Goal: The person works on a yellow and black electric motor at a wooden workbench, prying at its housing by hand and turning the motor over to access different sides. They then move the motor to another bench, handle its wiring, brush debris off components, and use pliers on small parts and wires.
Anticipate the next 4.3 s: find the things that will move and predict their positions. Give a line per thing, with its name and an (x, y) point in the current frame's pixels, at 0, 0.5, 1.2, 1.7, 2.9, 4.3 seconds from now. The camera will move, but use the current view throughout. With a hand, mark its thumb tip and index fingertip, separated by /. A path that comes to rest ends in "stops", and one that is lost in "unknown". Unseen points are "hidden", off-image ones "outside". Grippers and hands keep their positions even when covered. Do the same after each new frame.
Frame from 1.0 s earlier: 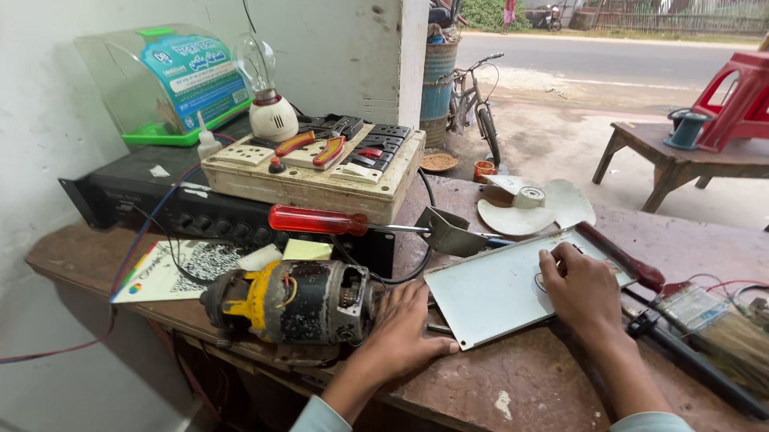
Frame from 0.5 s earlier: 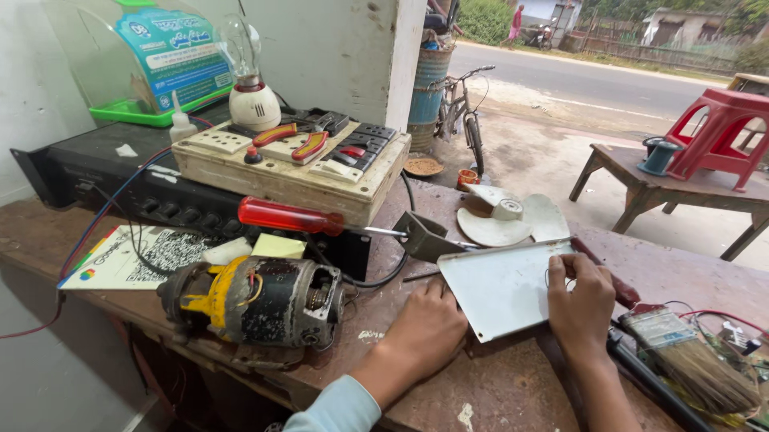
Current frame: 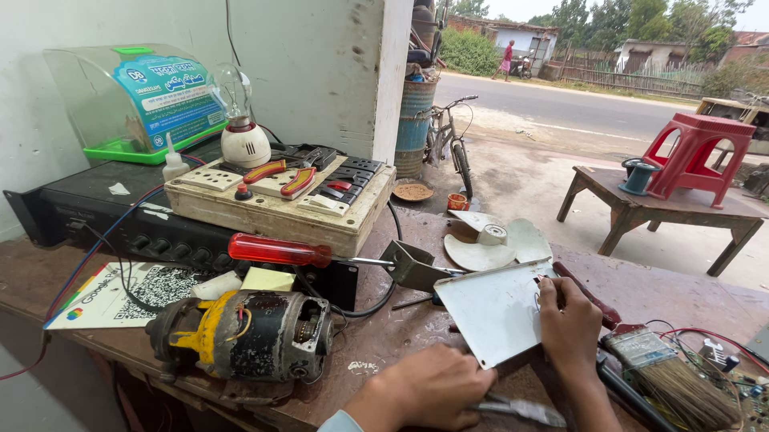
white metal panel with wires: (500, 311) (493, 315) (493, 315) (489, 329) (481, 336) (489, 324)
dark metal pliers: (514, 409) (512, 299) (530, 277) (603, 274) (571, 300) (627, 334)
left hand: (475, 410)/(453, 394) (520, 313)/(521, 318) (521, 253)/(534, 256) (519, 271)/(519, 268) (531, 305)/(507, 305) (542, 308)/(531, 296)
right hand: (546, 280)/(546, 282) (549, 283)/(552, 272) (497, 310)/(494, 299) (574, 305)/(585, 259) (551, 326)/(544, 293) (606, 344)/(612, 307)

